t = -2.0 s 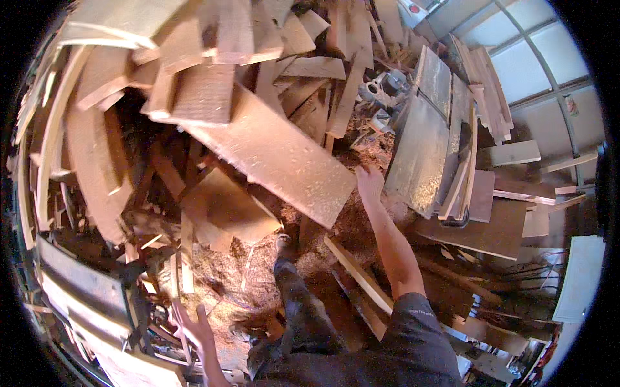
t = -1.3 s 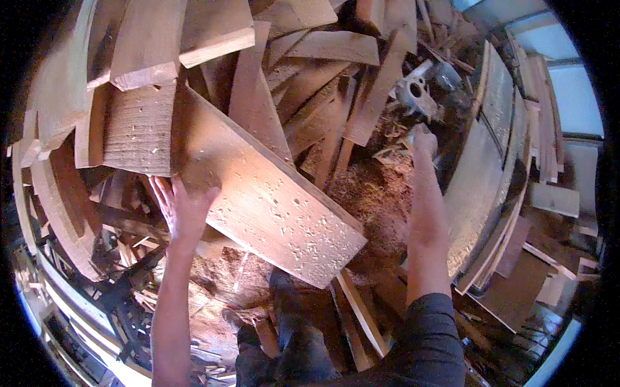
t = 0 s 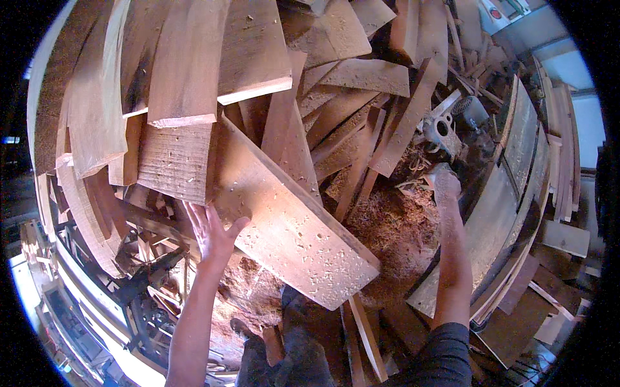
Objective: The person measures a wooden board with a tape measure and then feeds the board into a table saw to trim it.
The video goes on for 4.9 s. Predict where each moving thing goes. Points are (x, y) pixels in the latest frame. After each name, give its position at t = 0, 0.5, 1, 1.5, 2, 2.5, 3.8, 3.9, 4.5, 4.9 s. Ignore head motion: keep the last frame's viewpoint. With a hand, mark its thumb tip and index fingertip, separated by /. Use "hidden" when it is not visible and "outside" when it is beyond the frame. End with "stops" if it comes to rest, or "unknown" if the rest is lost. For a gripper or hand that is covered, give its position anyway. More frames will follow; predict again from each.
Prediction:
left hand: (248, 222)/(203, 194) (249, 221)/(207, 191) (249, 234)/(226, 209) (243, 378)/(237, 369) (191, 386)/(188, 381) (161, 360)/(161, 358) (131, 334)/(131, 332) stops
right hand: (433, 179)/(444, 178) (437, 180)/(447, 175) (343, 252)/(343, 238) (254, 363)/(252, 357) (211, 379)/(209, 372) (186, 365)/(190, 365) (184, 359)/(193, 364) (184, 359)/(193, 364) (179, 357)/(191, 361) (176, 357)/(188, 363)

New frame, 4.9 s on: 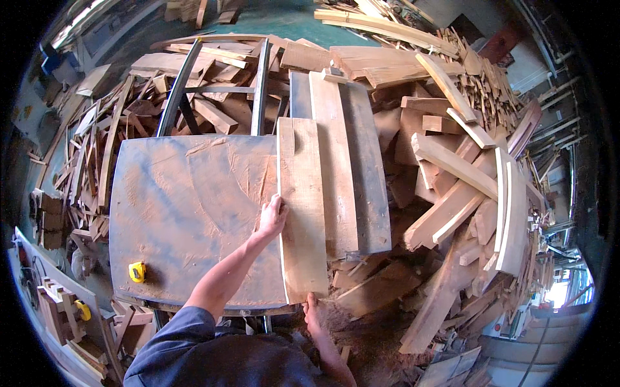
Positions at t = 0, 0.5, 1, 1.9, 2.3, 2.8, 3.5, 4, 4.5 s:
light wooden board: (302, 208) (303, 208) (303, 206) (301, 200) (302, 197) (302, 194) stops
metal sliding saw table: (199, 220) (199, 220) (199, 220) (199, 220) (199, 220) (198, 208) (199, 205) stops
left hand: (288, 209)/(284, 206) (286, 206)/(283, 204) (285, 203)/(282, 201) (289, 198)/(286, 195) (290, 194)/(286, 192) (291, 192)/(285, 189) (291, 190)/(287, 187) (291, 186)/(286, 184) (288, 222)/(285, 218)
right hand: (313, 292)/(307, 305) (309, 292)/(308, 304) (310, 288)/(305, 300) (313, 284)/(310, 297) (315, 282)/(312, 293) (315, 278)/(312, 292) (316, 276)/(314, 287) (316, 274)/(313, 285) (314, 275)/(308, 286)

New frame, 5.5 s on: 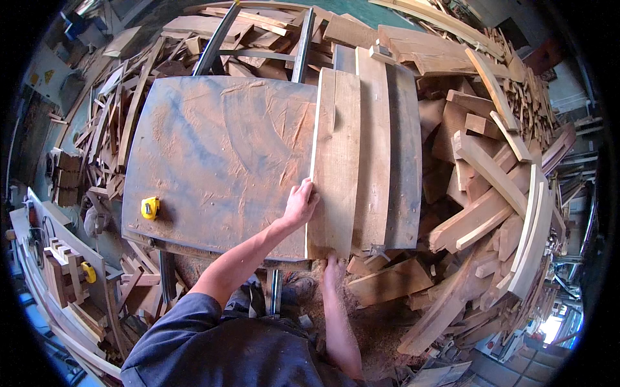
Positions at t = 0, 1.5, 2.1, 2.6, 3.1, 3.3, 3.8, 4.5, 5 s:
light wooden board: (335, 161) (338, 149) (338, 145) (334, 140) (337, 136) (338, 134) (337, 130) (337, 124) (339, 120)
metal sliding saw table: (223, 162) (224, 151) (226, 147) (223, 145) (229, 136) (229, 135) (229, 130) (226, 127) (227, 123)
left hand: (318, 197)/(316, 189) (321, 181)/(317, 178) (321, 175)/(316, 172) (317, 174)/(312, 171) (314, 226)/(310, 209) (313, 226)/(310, 206) (314, 220)/(309, 200) (317, 212)/(311, 194) (320, 208)/(313, 190)
right hand: (335, 251)/(327, 258) (339, 236)/(332, 248) (339, 231)/(333, 242) (337, 225)/(328, 236) (340, 214)/(330, 223) (338, 214)/(328, 225) (337, 207)/(331, 220) (338, 203)/(333, 216) (354, 205)/(355, 184)

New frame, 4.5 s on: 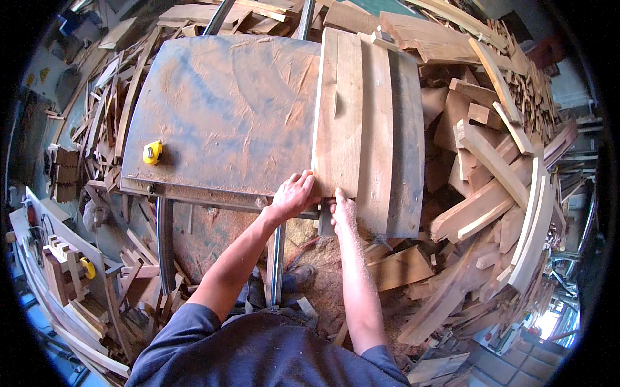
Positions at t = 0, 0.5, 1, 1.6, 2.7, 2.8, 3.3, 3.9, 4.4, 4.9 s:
light wooden board: (339, 110) (341, 105) (340, 103) (340, 100) (341, 91) (341, 91) (342, 86) (340, 83) (340, 73) (342, 64)
metal sliding saw table: (225, 113) (226, 109) (227, 108) (228, 104) (229, 95) (229, 94) (232, 89) (232, 88) (234, 78) (238, 65)
left hand: (318, 199)/(312, 181) (321, 195)/(314, 177) (320, 191)/(313, 173) (320, 186)/(313, 168) (321, 174)/(315, 157) (322, 173)/(315, 156) (322, 164)/(315, 147) (322, 159)/(314, 145) (323, 146)/(315, 134) (326, 132)/(318, 121)
right hand: (339, 190)/(334, 204) (356, 193)/(357, 171) (356, 193)/(356, 167) (357, 187)/(357, 163) (358, 176)/(358, 154) (358, 174)/(358, 152) (361, 166)/(359, 145) (359, 160)/(357, 139) (359, 150)/(357, 129) (362, 135)/(359, 116)

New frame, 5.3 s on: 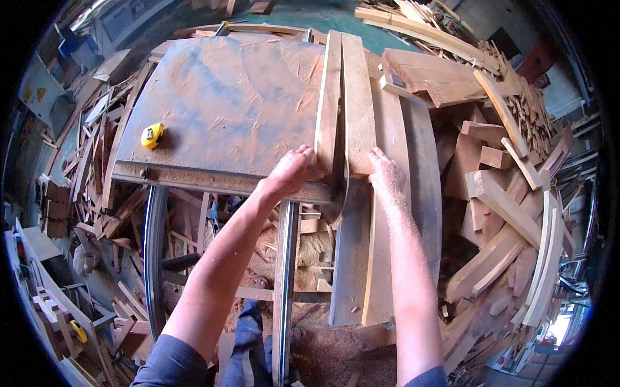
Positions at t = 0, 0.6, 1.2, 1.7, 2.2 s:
light wooden board: (359, 102) (356, 80) (365, 90) (383, 99) (396, 104)
left hand: (322, 175)/(312, 159) (313, 167)/(303, 156) (315, 168)/(307, 151) (304, 161)/(303, 152) (303, 159)/(303, 153)
right hand: (376, 175)/(372, 153) (377, 146)/(373, 121) (364, 108)/(379, 110) (409, 119)/(423, 127) (431, 135)/(449, 141)

